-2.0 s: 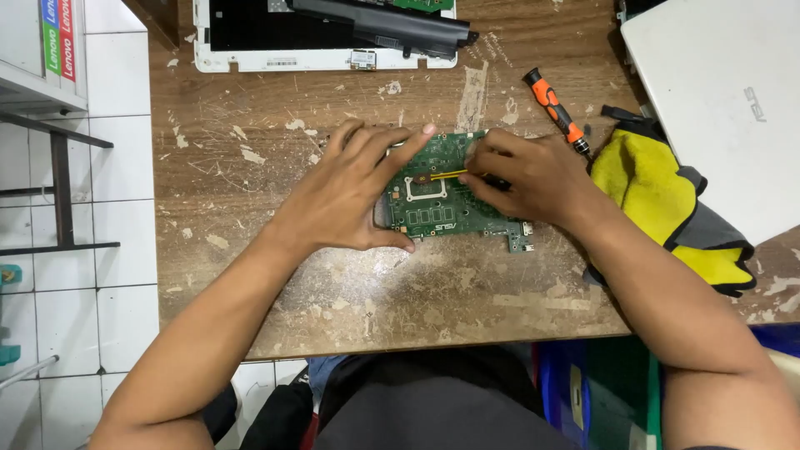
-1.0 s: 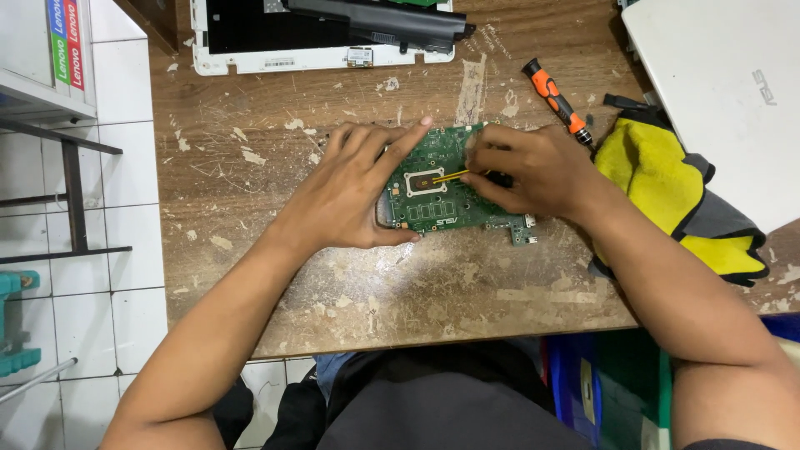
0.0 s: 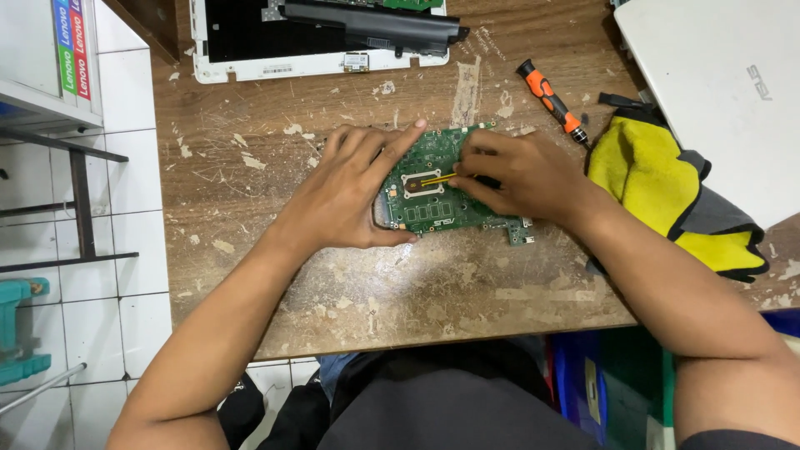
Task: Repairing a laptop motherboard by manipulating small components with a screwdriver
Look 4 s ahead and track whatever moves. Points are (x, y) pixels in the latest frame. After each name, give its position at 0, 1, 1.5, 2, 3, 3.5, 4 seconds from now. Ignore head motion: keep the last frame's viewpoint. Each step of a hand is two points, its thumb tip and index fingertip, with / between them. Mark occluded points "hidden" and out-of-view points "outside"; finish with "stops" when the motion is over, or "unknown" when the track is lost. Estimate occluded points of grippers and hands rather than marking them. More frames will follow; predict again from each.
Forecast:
yellow tweezers with a small brown wad at the tip: (445, 177) (465, 167) (458, 173) (450, 183) (456, 180) (447, 182) (445, 174)
right hand: (454, 183)/(465, 179) (470, 169)/(487, 167) (462, 173)/(479, 174) (458, 186)/(470, 184) (461, 180)/(476, 180) (453, 183)/(466, 182) (452, 177)/(466, 179)

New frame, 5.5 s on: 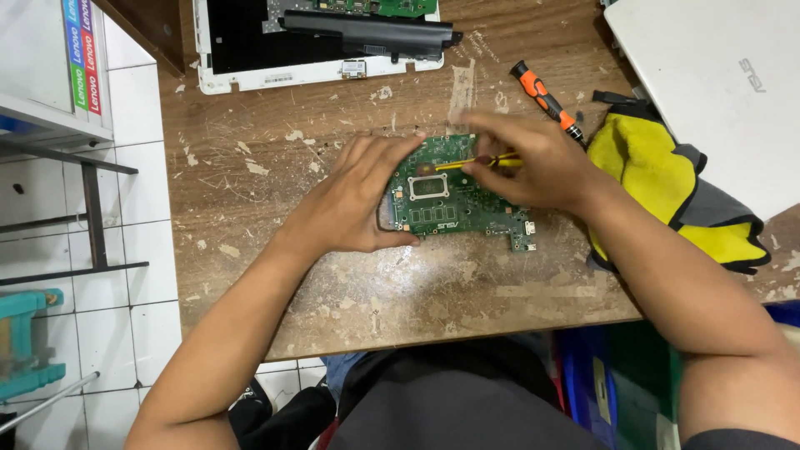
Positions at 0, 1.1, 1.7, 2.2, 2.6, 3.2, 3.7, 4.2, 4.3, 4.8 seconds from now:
yellow tweezers with a small brown wad at the tip: (465, 164) (453, 180) (460, 179) (462, 183) (452, 179) (459, 184) (440, 182) (448, 178) stops
left hand: (418, 247)/(420, 139) (411, 243)/(416, 177) stops
right hand: (469, 166)/(453, 133) (462, 184)/(470, 186) (468, 185)/(479, 185) (468, 186)/(476, 186) (461, 184)/(471, 185) (469, 187)/(477, 188) (453, 186)/(462, 188) (462, 181)/(466, 182) (470, 181)/(474, 182) (465, 180)/(473, 183)

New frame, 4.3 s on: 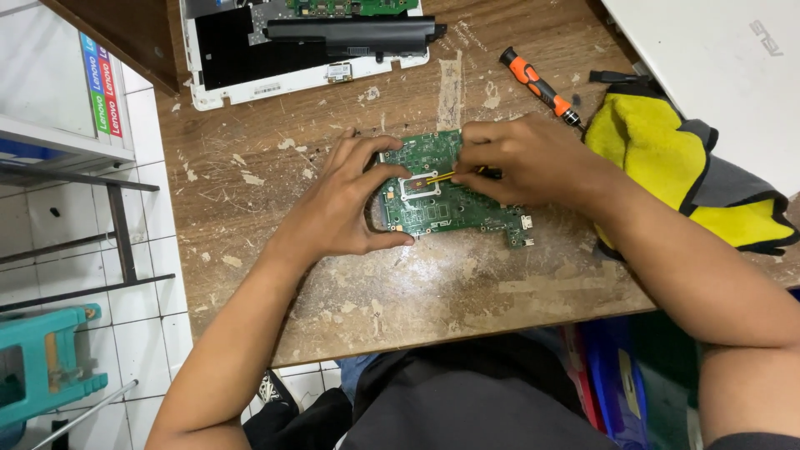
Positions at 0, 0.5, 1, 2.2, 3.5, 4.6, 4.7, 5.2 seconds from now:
yellow tweezers with a small brown wad at the tip: (449, 176) (446, 173) (458, 180) (469, 161) (428, 172) (438, 178) (441, 175) (465, 166)
left hand: (410, 244)/(409, 177) (409, 243)/(409, 176) (416, 247)/(415, 180) (414, 246)/(413, 162) (408, 244)/(406, 149) stops
right hand: (463, 177)/(467, 177) (458, 176)/(467, 179) (469, 180)/(470, 182) (489, 170)/(494, 155) (451, 176)/(460, 185) (453, 177)/(463, 180) (456, 176)/(466, 175) (481, 164)/(493, 159)

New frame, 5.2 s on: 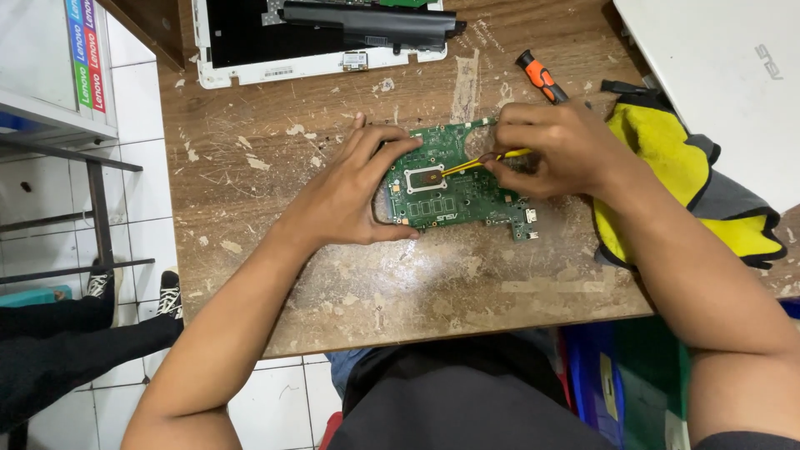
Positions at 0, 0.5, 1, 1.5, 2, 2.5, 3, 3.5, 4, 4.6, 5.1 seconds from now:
yellow tweezers with a small brown wad at the tip: (475, 164) (476, 166) (457, 166) (460, 165) (467, 169) (464, 166) (469, 167) (471, 160) (466, 166) (459, 175) (461, 163)
left hand: (417, 239)/(422, 145) (417, 236)/(422, 177) (416, 236)/(422, 165) (414, 235)/(423, 165) (416, 236)/(422, 167) (416, 237)/(424, 158) (417, 236)/(420, 146) (415, 236)/(420, 147) stops
right hand: (491, 162)/(504, 158) (493, 164)/(503, 159) (472, 169)/(485, 168) (473, 167)/(487, 165) (476, 170)/(486, 168) (482, 165)/(493, 158) (482, 174)/(490, 167) (479, 162)/(475, 158) (477, 165)/(478, 164) (474, 178)/(473, 179) (472, 165)/(476, 164)

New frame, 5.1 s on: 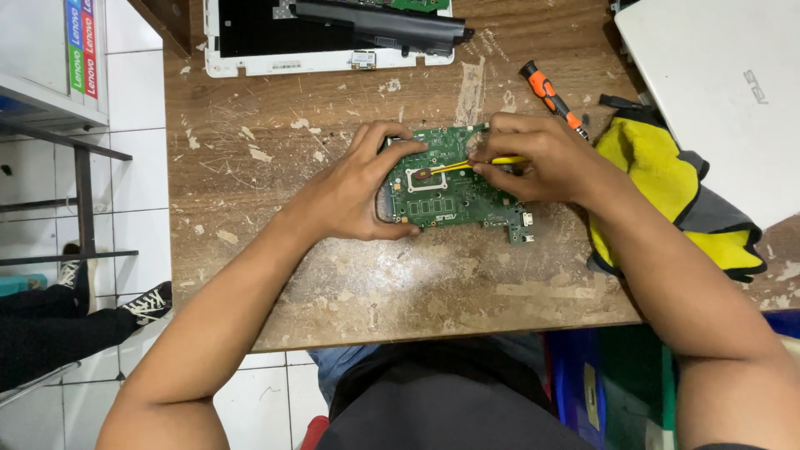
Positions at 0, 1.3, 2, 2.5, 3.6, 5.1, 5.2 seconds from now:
left hand: (414, 235)/(422, 151) (411, 192)/(409, 172) (420, 188)/(421, 166) (432, 177)/(428, 139) (439, 205)/(441, 165) (436, 196)/(422, 182) (436, 195)/(422, 181)

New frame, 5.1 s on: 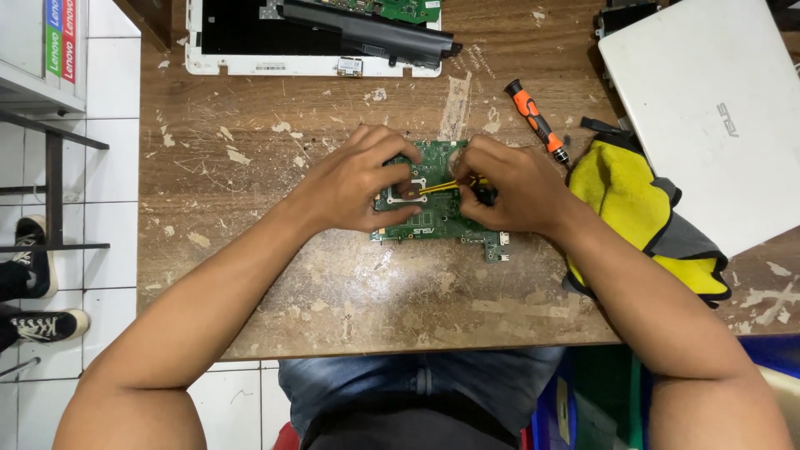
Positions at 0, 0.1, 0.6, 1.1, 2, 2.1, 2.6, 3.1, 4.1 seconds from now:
yellow tweezers with a small brown wad at the tip: (446, 186) (446, 186) (446, 184) (444, 176) (439, 183) (438, 177) (430, 179) (427, 184) (430, 176)
left hand: (415, 210)/(402, 195) (416, 209)/(402, 194) (418, 210)/(409, 190) (419, 209)/(424, 177) (416, 207)/(427, 174) (418, 208)/(426, 173) (417, 207)/(428, 170) (417, 208)/(427, 171) (413, 208)/(431, 164)
right hand: (461, 189)/(465, 182) (461, 188)/(464, 182) (461, 188)/(464, 182) (461, 178)/(461, 176) (457, 185)/(463, 188) (459, 182)/(464, 185) (450, 185)/(455, 190) (446, 186)/(451, 193) (442, 179)/(455, 184)

